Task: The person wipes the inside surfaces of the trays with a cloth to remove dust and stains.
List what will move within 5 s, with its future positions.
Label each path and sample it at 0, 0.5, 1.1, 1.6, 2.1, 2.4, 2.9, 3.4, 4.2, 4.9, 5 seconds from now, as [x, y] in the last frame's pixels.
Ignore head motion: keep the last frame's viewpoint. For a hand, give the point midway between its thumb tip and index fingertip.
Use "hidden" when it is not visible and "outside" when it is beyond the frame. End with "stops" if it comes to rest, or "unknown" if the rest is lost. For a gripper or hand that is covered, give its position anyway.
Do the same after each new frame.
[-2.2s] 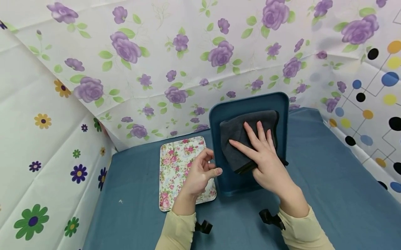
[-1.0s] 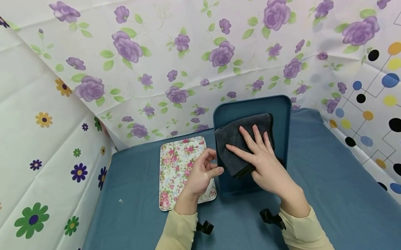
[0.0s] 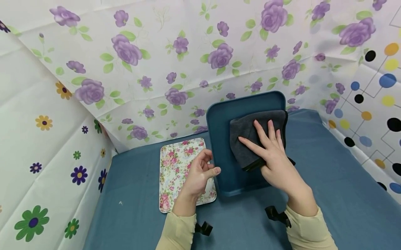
folded dark grey cloth: [258, 138] [251, 141] [240, 147] [239, 146] [248, 142] [247, 143] [244, 145] [241, 147] [236, 150] [243, 145] [245, 144]
right hand: [253, 149] [248, 150] [238, 157] [239, 157] [248, 152] unknown

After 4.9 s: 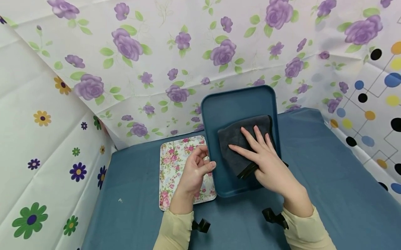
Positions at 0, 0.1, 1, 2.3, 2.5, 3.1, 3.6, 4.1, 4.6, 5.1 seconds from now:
dark blue plastic tray: [242, 140] [242, 140] [240, 139] [239, 138] [238, 137] [237, 137] [233, 134] stops
folded dark grey cloth: [246, 144] [248, 143] [249, 143] [234, 152] [233, 153] [232, 152] [241, 147] [246, 146] [238, 151] [227, 157]
left hand: [212, 155] [212, 155] [210, 154] [210, 153] [210, 152] [208, 151] [203, 149] stops
right hand: [245, 153] [246, 153] [247, 152] [231, 162] [230, 163] [230, 162] [240, 156] [244, 154] [235, 160] [224, 167]

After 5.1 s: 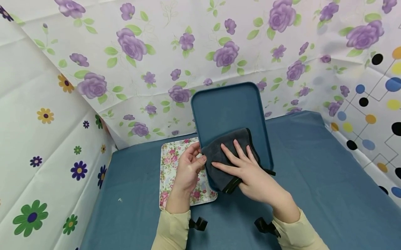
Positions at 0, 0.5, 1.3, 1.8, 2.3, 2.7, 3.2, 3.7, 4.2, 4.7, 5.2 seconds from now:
dark blue plastic tray: [232, 136] [232, 134] [230, 133] [230, 133] [228, 133] [228, 132] [227, 129] [225, 129] [223, 130] [221, 129] [219, 130]
folded dark grey cloth: [229, 158] [229, 158] [237, 153] [243, 150] [234, 154] [227, 159] [225, 160] [232, 156] [239, 152] [226, 159] [224, 164]
left hand: [204, 148] [204, 148] [201, 145] [201, 146] [201, 146] [200, 145] [200, 145] [198, 144] [196, 144] stops
right hand: [226, 168] [226, 168] [236, 161] [240, 158] [231, 164] [223, 170] [220, 170] [230, 165] [236, 160] [224, 169] [220, 174]

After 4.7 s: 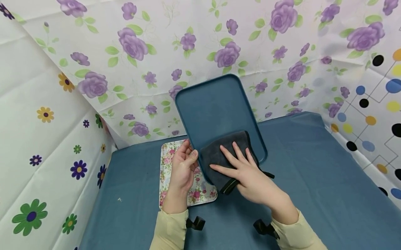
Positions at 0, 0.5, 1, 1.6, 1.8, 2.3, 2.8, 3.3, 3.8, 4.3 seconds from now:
folded dark grey cloth: [227, 160] [224, 164] [235, 159] [240, 158] [238, 157] [224, 168] [230, 166] [241, 161] stops
right hand: [224, 169] [221, 174] [232, 167] [236, 164] [234, 166] [223, 178] [231, 175] [241, 169] [243, 168] [244, 163]

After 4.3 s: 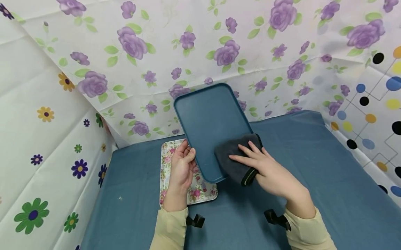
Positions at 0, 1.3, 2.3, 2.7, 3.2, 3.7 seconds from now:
dark blue plastic tray: [217, 132] [247, 162] stops
folded dark grey cloth: [239, 158] [274, 147] [275, 152] [275, 151] [285, 152] [299, 161]
left hand: [192, 142] [215, 161] [217, 164] [217, 162] [217, 161] [199, 169]
right hand: [244, 161] [279, 147] [279, 150] [280, 150] [288, 149] [301, 162]

